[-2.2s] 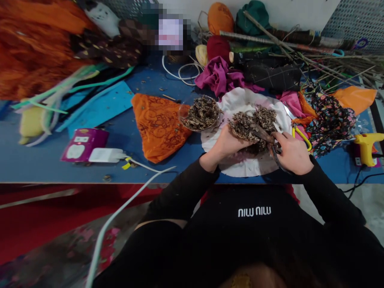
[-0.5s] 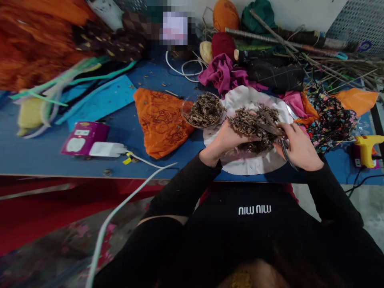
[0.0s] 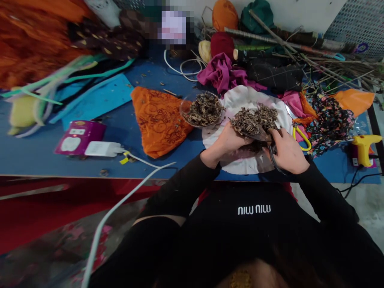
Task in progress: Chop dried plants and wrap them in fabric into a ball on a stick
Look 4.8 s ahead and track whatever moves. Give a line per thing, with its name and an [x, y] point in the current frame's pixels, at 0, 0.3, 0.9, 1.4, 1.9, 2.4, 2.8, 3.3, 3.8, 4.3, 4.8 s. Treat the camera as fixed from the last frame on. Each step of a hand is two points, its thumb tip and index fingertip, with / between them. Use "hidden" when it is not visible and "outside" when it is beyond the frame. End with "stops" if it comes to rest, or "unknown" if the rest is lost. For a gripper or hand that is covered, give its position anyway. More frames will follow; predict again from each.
large metal scissors with dark handles: [268, 140] [269, 141] [270, 141] [267, 142] [267, 141] [273, 138] [268, 140] [271, 141] [268, 140] [268, 141] [274, 135]
left hand: [253, 138]/[253, 128] [252, 138]/[253, 132] [257, 139]/[257, 130] [252, 140]/[254, 135] [252, 141]/[254, 135] [255, 132]/[252, 123] [256, 137]/[257, 127] [257, 137]/[256, 131] [253, 137]/[252, 137] [255, 139]/[255, 135] [257, 133]/[255, 123]

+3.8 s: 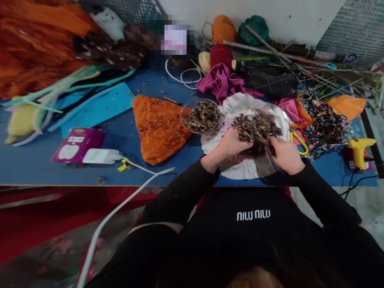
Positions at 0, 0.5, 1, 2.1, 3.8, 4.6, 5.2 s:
left hand: [251, 142]/[250, 142] [253, 144]/[253, 139] [255, 138]/[252, 128] [259, 140]/[255, 131] unknown
right hand: [267, 148]/[267, 139] [263, 147]/[265, 138] [262, 147]/[271, 130] [266, 149]/[270, 138] [269, 148]/[267, 140] [264, 152]/[272, 136] [272, 148]/[272, 138]

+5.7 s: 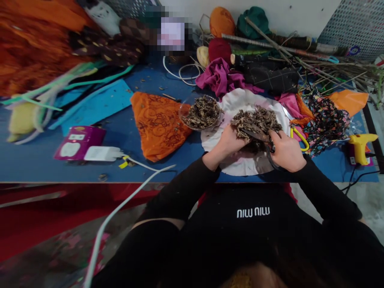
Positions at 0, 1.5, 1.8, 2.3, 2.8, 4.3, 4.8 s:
right hand: [269, 145]/[268, 132] [261, 141]/[266, 130] [262, 149]/[271, 128] [264, 149]/[269, 133] [265, 147]/[270, 136] [264, 143]/[265, 137] [265, 150]/[272, 130]

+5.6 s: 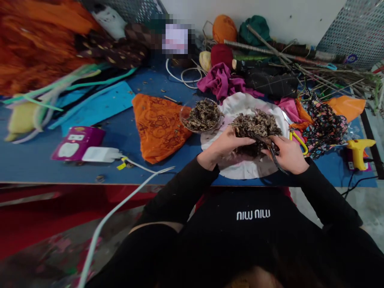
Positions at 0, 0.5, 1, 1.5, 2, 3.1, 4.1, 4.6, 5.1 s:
left hand: [255, 141]/[253, 132] [253, 136]/[253, 139] [254, 139]/[247, 144] [257, 141]/[250, 144] [255, 141]/[243, 146] [252, 135]/[256, 124] [250, 133]/[243, 140] unknown

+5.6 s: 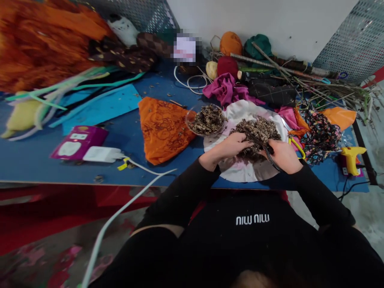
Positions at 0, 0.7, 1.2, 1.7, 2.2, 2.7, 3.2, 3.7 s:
large metal scissors with dark handles: [266, 150] [266, 147] [267, 148] [265, 147] [267, 146] [272, 146] [268, 148] [269, 149]
left hand: [253, 143]/[240, 145] [252, 139]/[251, 139] unknown

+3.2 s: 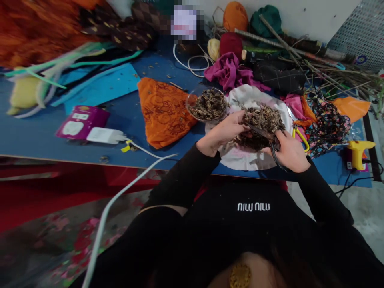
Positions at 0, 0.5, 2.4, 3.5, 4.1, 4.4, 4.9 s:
large metal scissors with dark handles: [271, 138] [273, 139] [273, 141] [295, 146] [293, 143] [283, 136] [277, 136]
large clump of dried plants: [261, 126] [261, 127] [261, 124] [258, 124] [255, 122] stops
left hand: [254, 129]/[258, 122] [257, 127]/[251, 126] [242, 126]/[248, 118] [251, 108]/[255, 99] [269, 138]/[272, 119] [236, 113]/[238, 104] [220, 106]/[209, 96]
right hand: [260, 146]/[273, 137] [263, 143]/[274, 141] [263, 146]/[266, 148] [287, 154]/[279, 146] [290, 150]/[281, 143] [279, 146]/[285, 134] [281, 146]/[282, 130]

